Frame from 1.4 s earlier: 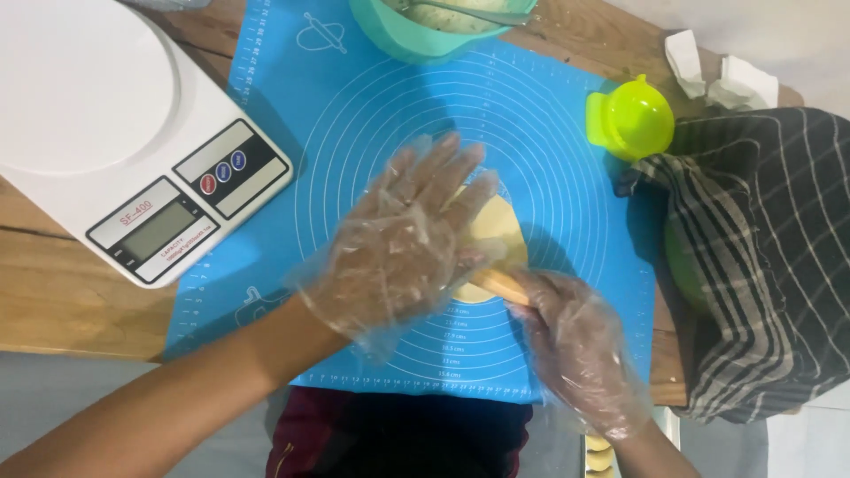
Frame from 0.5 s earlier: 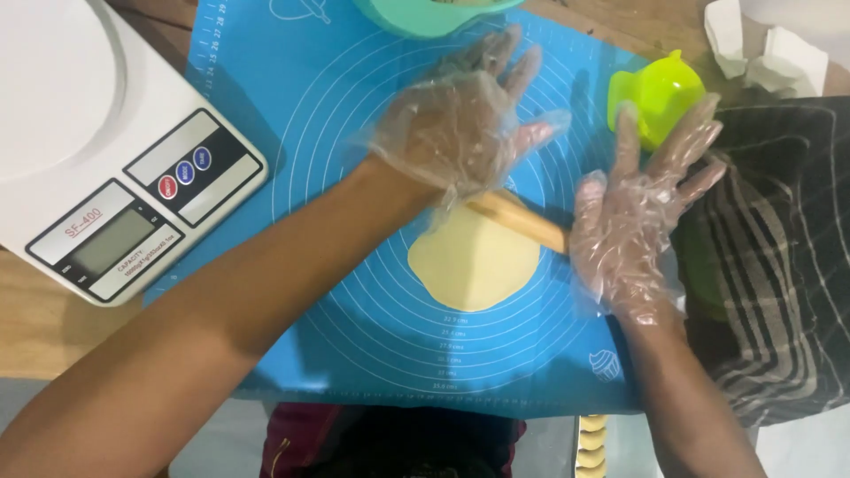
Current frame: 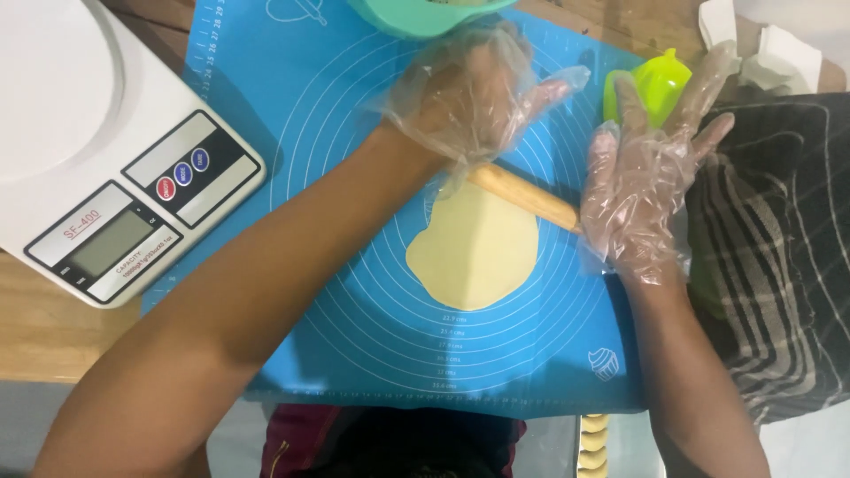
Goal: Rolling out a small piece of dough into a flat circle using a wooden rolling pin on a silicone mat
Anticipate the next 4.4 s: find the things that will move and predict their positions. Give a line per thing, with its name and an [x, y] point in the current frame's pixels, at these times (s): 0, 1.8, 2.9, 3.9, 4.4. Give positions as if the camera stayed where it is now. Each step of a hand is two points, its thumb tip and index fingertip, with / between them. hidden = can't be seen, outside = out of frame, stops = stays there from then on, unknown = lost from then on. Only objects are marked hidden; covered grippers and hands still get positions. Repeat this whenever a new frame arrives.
wooden rolling pin: [511, 189] [501, 186] [490, 262] [504, 404] [677, 281]
left hand: [538, 75]/[546, 85] [443, 78]/[482, 72] [469, 227]/[464, 148] [493, 402]/[428, 340] [511, 178]/[501, 159]
right hand: [606, 127]/[610, 63] [577, 178]/[577, 183] [569, 228]/[575, 173] [537, 338]/[539, 293] [673, 332]/[679, 318]

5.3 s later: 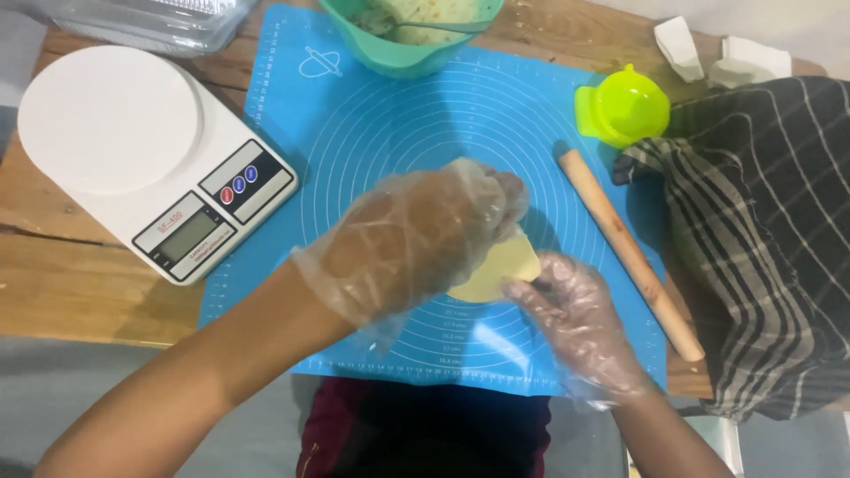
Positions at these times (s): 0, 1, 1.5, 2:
wooden rolling pin: [631, 255] [613, 254] [487, 246] [498, 204]
flat piece of pale dough: [489, 260] [472, 233] stops
left hand: [487, 239]/[483, 258] [433, 295]/[432, 269] [480, 224]/[473, 159] [507, 148]/[505, 85]
right hand: [506, 285]/[501, 272] [609, 287]/[630, 259] [504, 262]/[520, 208] [559, 169]/[609, 104]

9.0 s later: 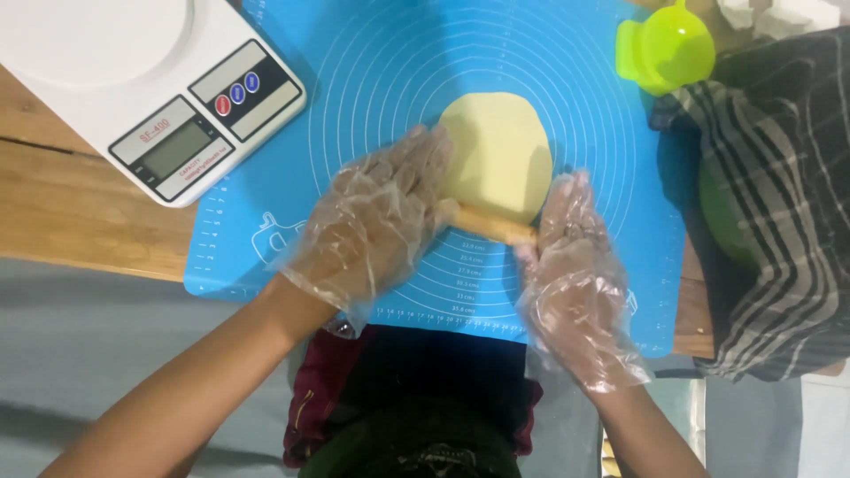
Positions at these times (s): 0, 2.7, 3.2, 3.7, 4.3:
wooden rolling pin: [475, 222] [534, 125] [537, 123] [525, 88] [630, 124]
left hand: [456, 209]/[450, 135] [547, 24]/[518, 50] [560, 87]/[556, 33] [538, 103]/[566, 95] [502, 57]/[536, 37]
right hand: [520, 241]/[568, 177] [710, 36]/outside [594, 55]/outside [554, 119]/[563, 82] [639, 158]/[666, 121]

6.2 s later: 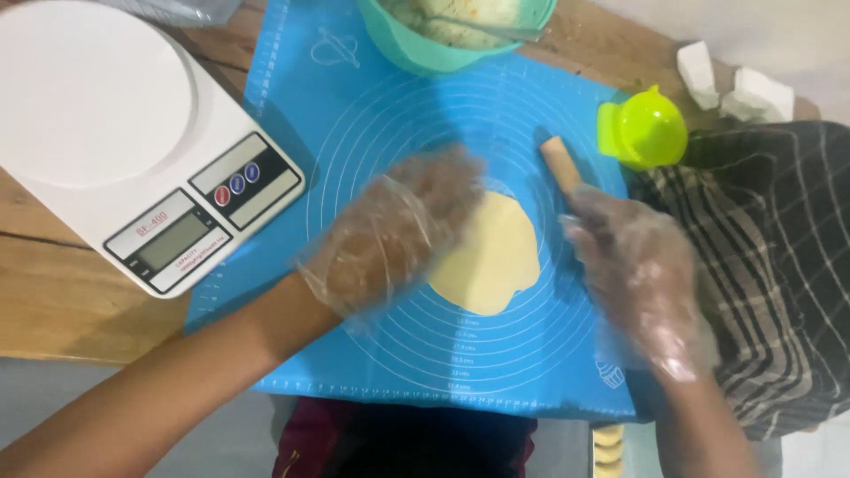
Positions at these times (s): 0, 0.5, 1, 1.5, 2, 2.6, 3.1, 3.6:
wooden rolling pin: [600, 228] [598, 233] [475, 268] [488, 249] [507, 211] [521, 200] [518, 192] [530, 179]
left hand: [411, 184]/[452, 165] [394, 191]/[441, 159] [475, 238]/[489, 164] [507, 210]/[505, 132] [475, 104]/[486, 71] [471, 116]/[477, 117] [451, 183]/[506, 90] [423, 154]/[531, 90]
right hand: [566, 220]/[572, 195] [603, 276]/[624, 244] [537, 297]/[528, 265] [558, 234]/[594, 175] [607, 168]/[692, 128] [640, 145]/[703, 97] [598, 168]/[675, 120] [593, 140]/[607, 97]

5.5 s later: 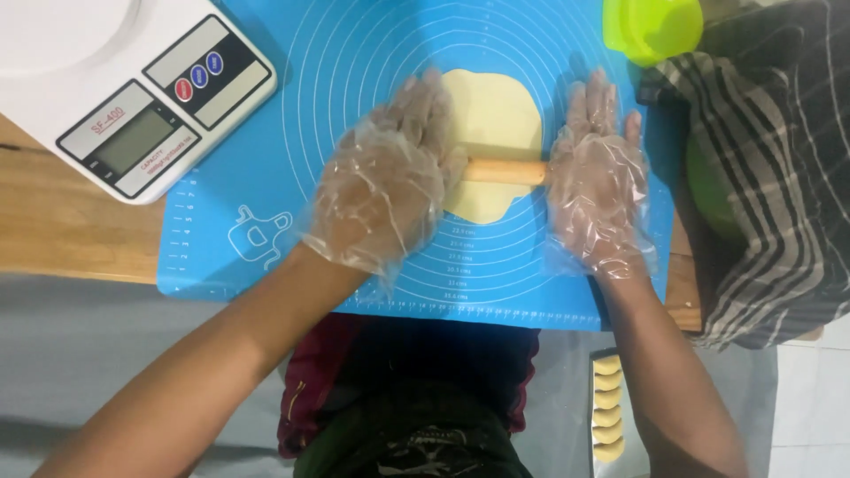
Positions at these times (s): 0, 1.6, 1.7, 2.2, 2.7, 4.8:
wooden rolling pin: [494, 170] [497, 205] [496, 186] [504, 185] [488, 256] [486, 215]
left hand: [451, 155]/[439, 86] [481, 260]/[461, 173] [486, 218]/[458, 138] [474, 243]/[476, 155] [385, 276]/[447, 233] [491, 235]/[445, 205]
right hand: [561, 137]/[571, 80] [572, 197]/[603, 125] [566, 159]/[590, 98] [555, 179]/[572, 108] [564, 265]/[559, 228] [526, 262]/[528, 201]

